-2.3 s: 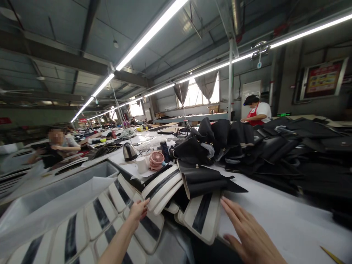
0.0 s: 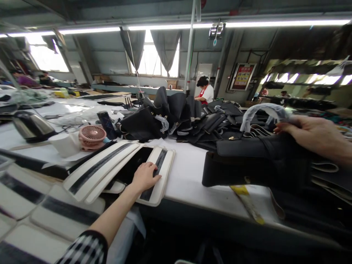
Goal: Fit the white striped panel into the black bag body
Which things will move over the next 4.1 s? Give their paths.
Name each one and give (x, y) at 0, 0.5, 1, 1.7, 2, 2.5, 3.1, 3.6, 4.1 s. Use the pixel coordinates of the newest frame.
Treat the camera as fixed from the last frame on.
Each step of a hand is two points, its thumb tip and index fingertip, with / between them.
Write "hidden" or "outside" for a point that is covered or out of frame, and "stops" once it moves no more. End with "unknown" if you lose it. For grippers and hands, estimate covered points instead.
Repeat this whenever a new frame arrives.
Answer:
black handbag with plastic-wrapped handle: (257, 160) (223, 141) (204, 131) (201, 131) stops
white panel with black stripe: (102, 168) (102, 168) (102, 168) (102, 168) (103, 160) (101, 156) (84, 120) (116, 130) hidden
left hand: (160, 175)/(157, 171) (154, 170)/(153, 166) (143, 181)/(142, 170) (66, 204)/(70, 204) (67, 187)/(73, 189) (75, 177)/(72, 183) (10, 103)/(14, 96) (57, 168)/(75, 149) outside

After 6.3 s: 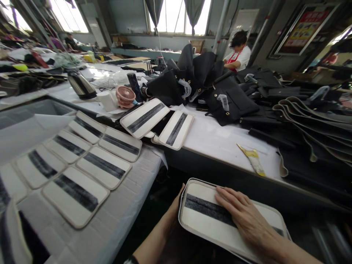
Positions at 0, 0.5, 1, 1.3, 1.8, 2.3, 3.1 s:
white panel with black stripe: (231, 219) (235, 222) (239, 222) stops
black bag body: (230, 231) (234, 233) (237, 233) (236, 232) (238, 233) (239, 233) (239, 230)
right hand: (235, 211)/(216, 197) (202, 224)/(191, 204) (194, 216)/(189, 198) (195, 214)/(189, 194) (195, 214)/(190, 194) (195, 214)/(190, 194) (196, 213)/(192, 191)

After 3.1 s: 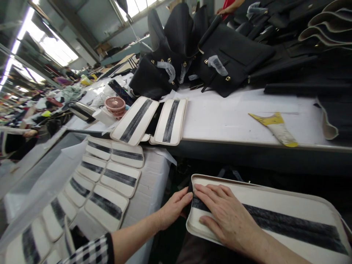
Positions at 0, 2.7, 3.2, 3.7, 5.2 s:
white panel with black stripe: (264, 220) (259, 219) (254, 216) (246, 213) (244, 218)
black bag body: (262, 230) (263, 231) (257, 228) (249, 224) (247, 230)
left hand: (193, 195)/(198, 188) outside outside outside outside

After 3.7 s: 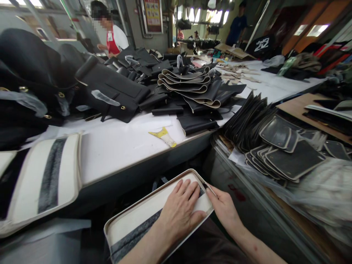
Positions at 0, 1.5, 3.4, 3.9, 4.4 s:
white panel with black stripe: (158, 218) (158, 223) (163, 216) (168, 209) (167, 218)
black bag body: (162, 225) (161, 232) (167, 220) (169, 208) (168, 216)
left hand: (208, 214)/(202, 187) (207, 215)/(204, 189) (176, 187)/(177, 185) (175, 188)/(181, 174) (177, 193)/(182, 177)
right hand: (205, 187)/(200, 182) (202, 188)/(200, 189) unknown

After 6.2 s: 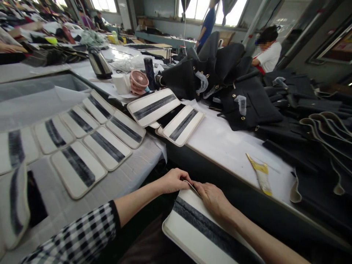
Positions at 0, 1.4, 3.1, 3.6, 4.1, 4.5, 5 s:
white panel with black stripe: (212, 231) (222, 236) (226, 243) (226, 244) (229, 248) (228, 246) (226, 241)
black bag body: (211, 232) (221, 228) (224, 252) (224, 254) (227, 259) (225, 259) (220, 254)
left hand: (189, 187)/(192, 186) (197, 181)/(191, 185) outside outside outside outside outside
right hand: (196, 185)/(190, 190) (213, 200)/(204, 189) unknown

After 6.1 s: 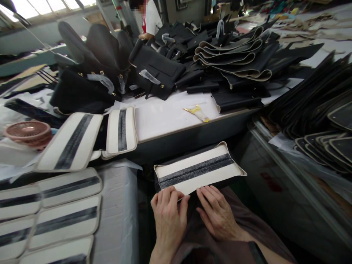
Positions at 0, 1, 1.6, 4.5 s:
left hand: (184, 197)/(184, 199) (169, 202)/(170, 204) (166, 206)/(166, 206) unknown
right hand: (202, 207)/(198, 192) (190, 213)/(181, 200) (189, 213)/(179, 201) (213, 116)/(214, 120)

